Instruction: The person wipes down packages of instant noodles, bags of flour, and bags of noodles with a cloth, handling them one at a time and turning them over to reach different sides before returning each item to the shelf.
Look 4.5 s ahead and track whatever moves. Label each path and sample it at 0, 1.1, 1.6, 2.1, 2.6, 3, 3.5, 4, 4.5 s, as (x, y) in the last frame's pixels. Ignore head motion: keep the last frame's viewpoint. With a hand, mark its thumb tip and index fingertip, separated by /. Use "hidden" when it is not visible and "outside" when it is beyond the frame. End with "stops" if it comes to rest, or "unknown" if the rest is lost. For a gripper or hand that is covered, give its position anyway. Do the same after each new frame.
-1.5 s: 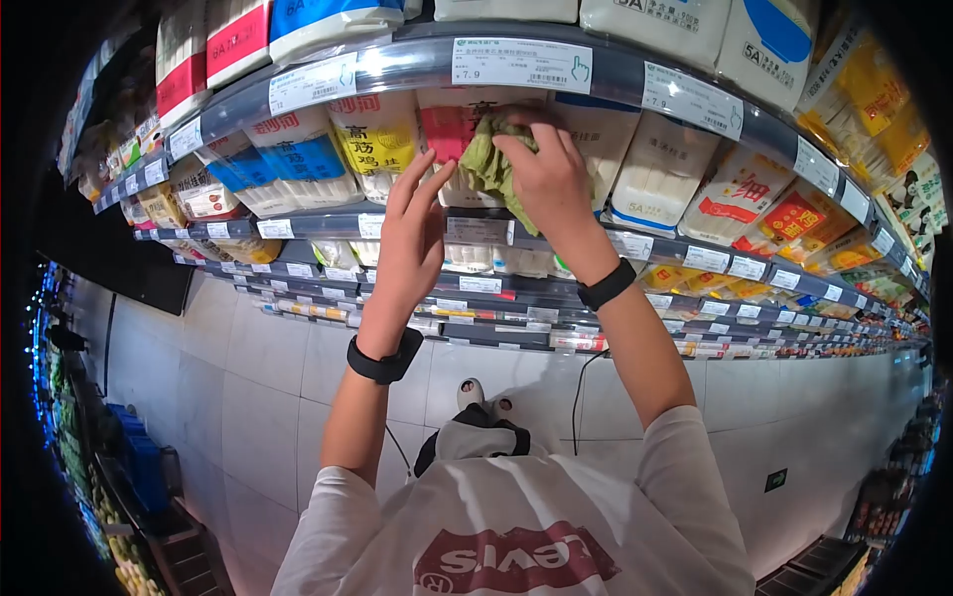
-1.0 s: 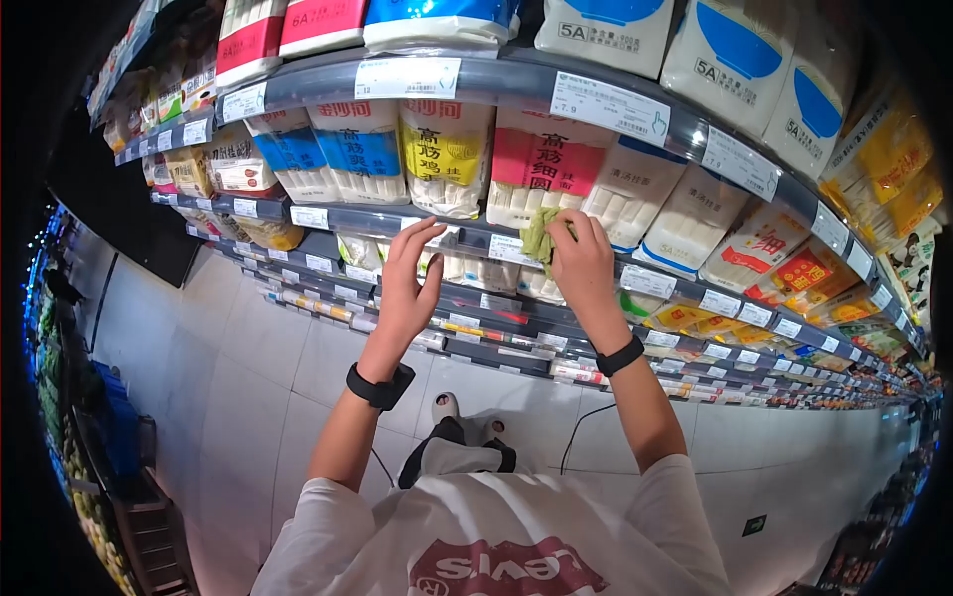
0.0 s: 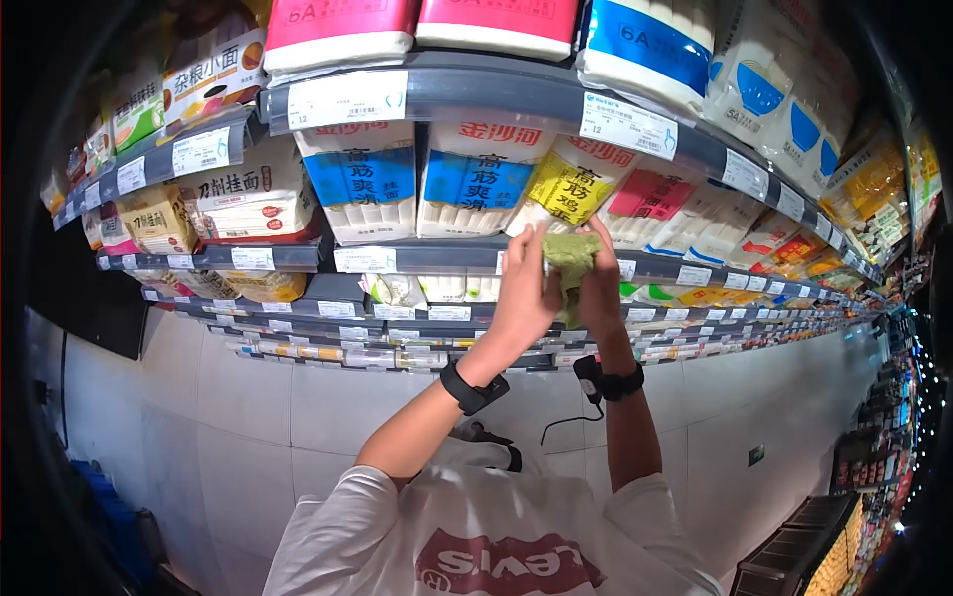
green cleaning cloth: (569, 261) (445, 240) (332, 200) (357, 195) (466, 329) (386, 316) (374, 303) (357, 299) (358, 283)
white and green noodle bag with red logo: (393, 289) (393, 289) (393, 289) (393, 289) (393, 289) (391, 286) (368, 261) (340, 264) (336, 280)
left hand: (552, 275)/(538, 223) (357, 229)/(318, 171) (333, 253)/(311, 203) (329, 238)/(317, 194) (362, 307)/(354, 290) (380, 280)/(376, 266) (368, 278)/(349, 253) (335, 272)/(333, 260) (329, 259)/(332, 254)
right hand: (582, 260)/(569, 234) (459, 252)/(444, 234) (355, 230)/(330, 201) (383, 221)/(360, 200) (481, 330)/(481, 316) (405, 318)/(400, 308) (383, 306)/(380, 293) (366, 296)/(365, 280) (365, 273)/(361, 257)

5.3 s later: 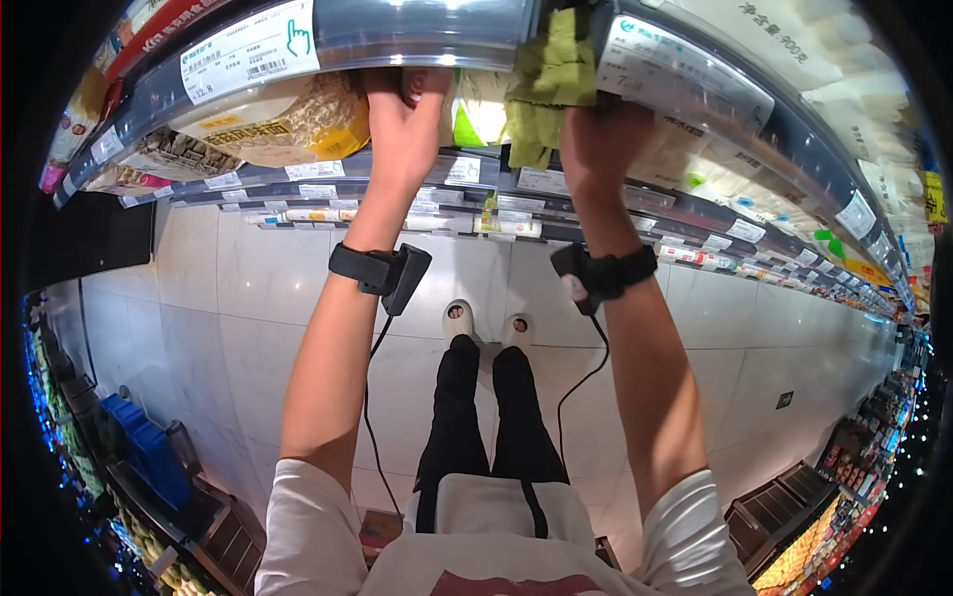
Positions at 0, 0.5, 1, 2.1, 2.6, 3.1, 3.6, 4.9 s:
green cleaning cloth: (551, 86) (485, 119) (493, 247) hidden hidden hidden hidden (457, 271)
white and green noodle bag with red logo: (476, 107) (442, 96) (440, 115) (440, 115) (440, 115) (440, 115) (440, 115) hidden
left hand: (438, 69)/(421, 53) (452, 89)/(433, 85) (377, 307)/(374, 268) unknown
right hand: (557, 86)/(570, 66) (503, 108)/(521, 81) (521, 240)/(512, 218) unknown

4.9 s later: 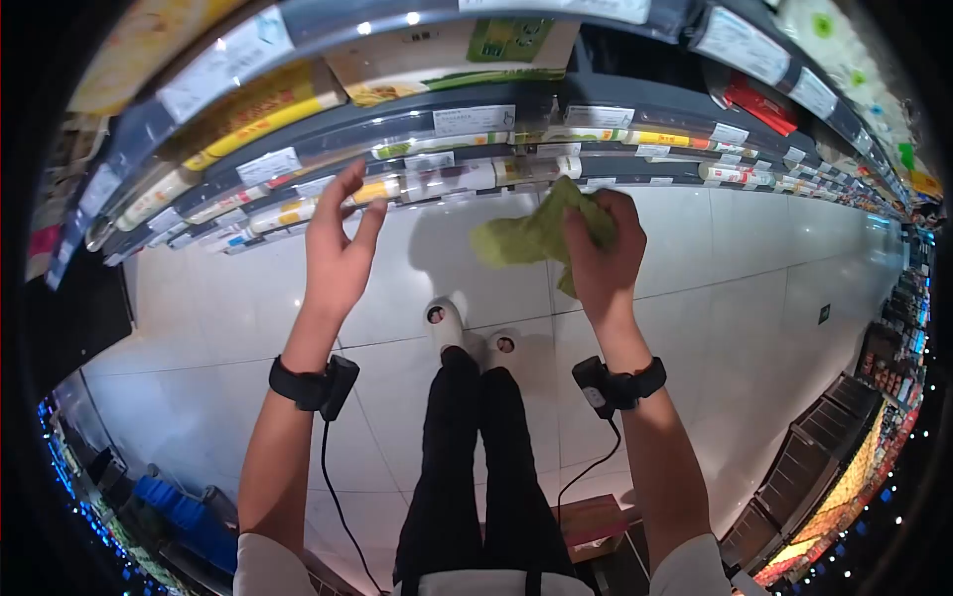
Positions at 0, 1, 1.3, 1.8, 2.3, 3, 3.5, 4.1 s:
green cleaning cloth: (543, 231) (516, 165) (564, 81) (475, 132) (289, 180) (279, 164) (274, 178) (229, 163)
flat cream noodle pack with green label: (454, 57) (452, 70) (432, 75) (441, 64) (429, 63) stops
yellow noodle roll with red lettering: (268, 127) (268, 127) (268, 127) (268, 127) (255, 125) (259, 118) (267, 124) (237, 137)
left hand: (379, 204)/(361, 161) (382, 119)/(328, 98) (382, 133)/(332, 98) (362, 100)/(331, 72) (206, 169)/(179, 160) (200, 153)/(179, 142) (219, 159)/(202, 142) (181, 146)/(177, 123)
right hand: (570, 212)/(587, 209) (530, 129)/(555, 63) (586, 65)/(637, 44) (492, 135)/(485, 95) (289, 163)/(295, 139) (279, 134)/(297, 117) (286, 155)/(288, 137) (230, 114)/(222, 87)

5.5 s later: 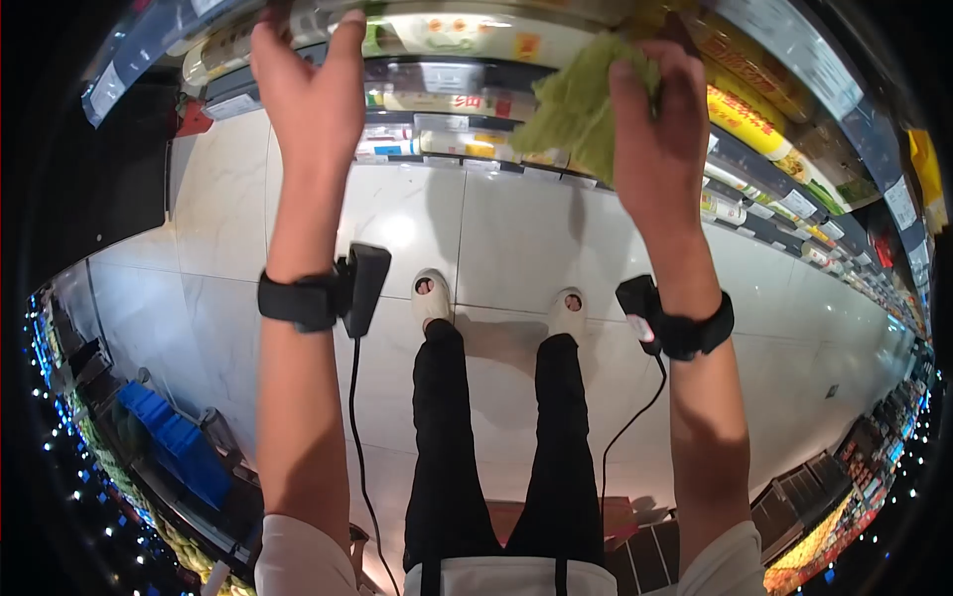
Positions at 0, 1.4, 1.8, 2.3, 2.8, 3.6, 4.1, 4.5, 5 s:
green cleaning cloth: (578, 107) (383, 42) (363, 69) (358, 22) (317, 27) (249, 45) (269, 44) (278, 53) (253, 65)
cream noodle roll with orange and brown label: (246, 48) (246, 48) (244, 47) (243, 3) (212, 17) (233, 79) (221, 85) (222, 83) (227, 80)
left hand: (350, 17)/(280, 11) (300, 66)/(295, 20) (188, 88)/(186, 64) (175, 52)/(158, 34) (182, 63)/(160, 39) (192, 66)/(193, 54) (215, 118)/(186, 98) (215, 115)/(192, 102) (212, 109)/(191, 84)
right hand: (622, 71)/(628, 56) (404, 88)/(356, 62) (389, 90)/(344, 45) outside (267, 44)/(273, 32) (255, 51)/(249, 17) (276, 52)/(263, 17) (286, 66)/(271, 32) (266, 86)/(245, 49)

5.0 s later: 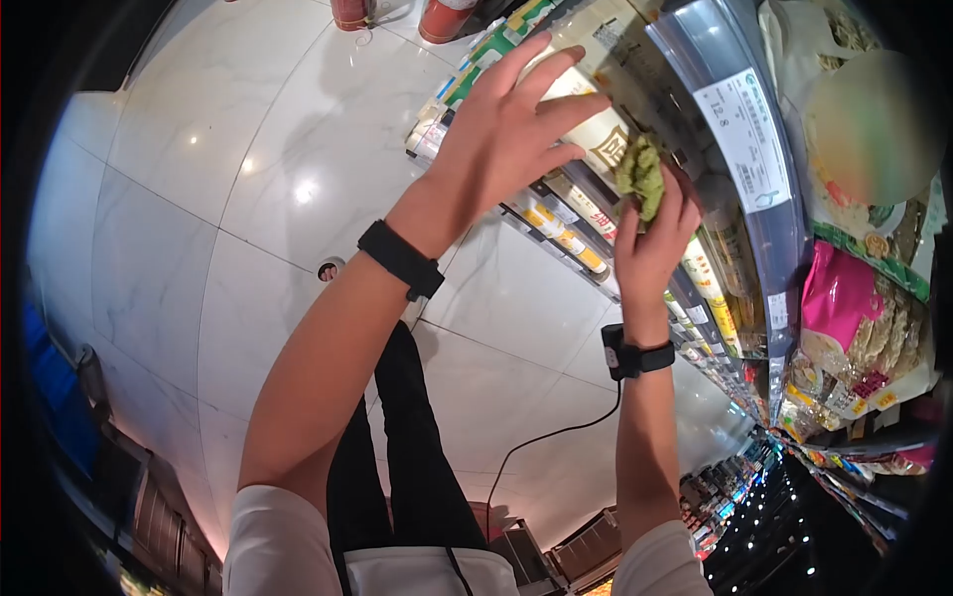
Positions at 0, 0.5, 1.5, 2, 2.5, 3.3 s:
green cleaning cloth: (642, 174) (665, 314) hidden hidden hidden hidden
cream noodle roll with orange and brown label: (594, 127) (645, 135) hidden hidden hidden hidden
left hand: (573, 146)/(606, 107) (473, 339)/(476, 306) unknown
right hand: (632, 203)/(660, 165) (666, 335)/(706, 287) unknown

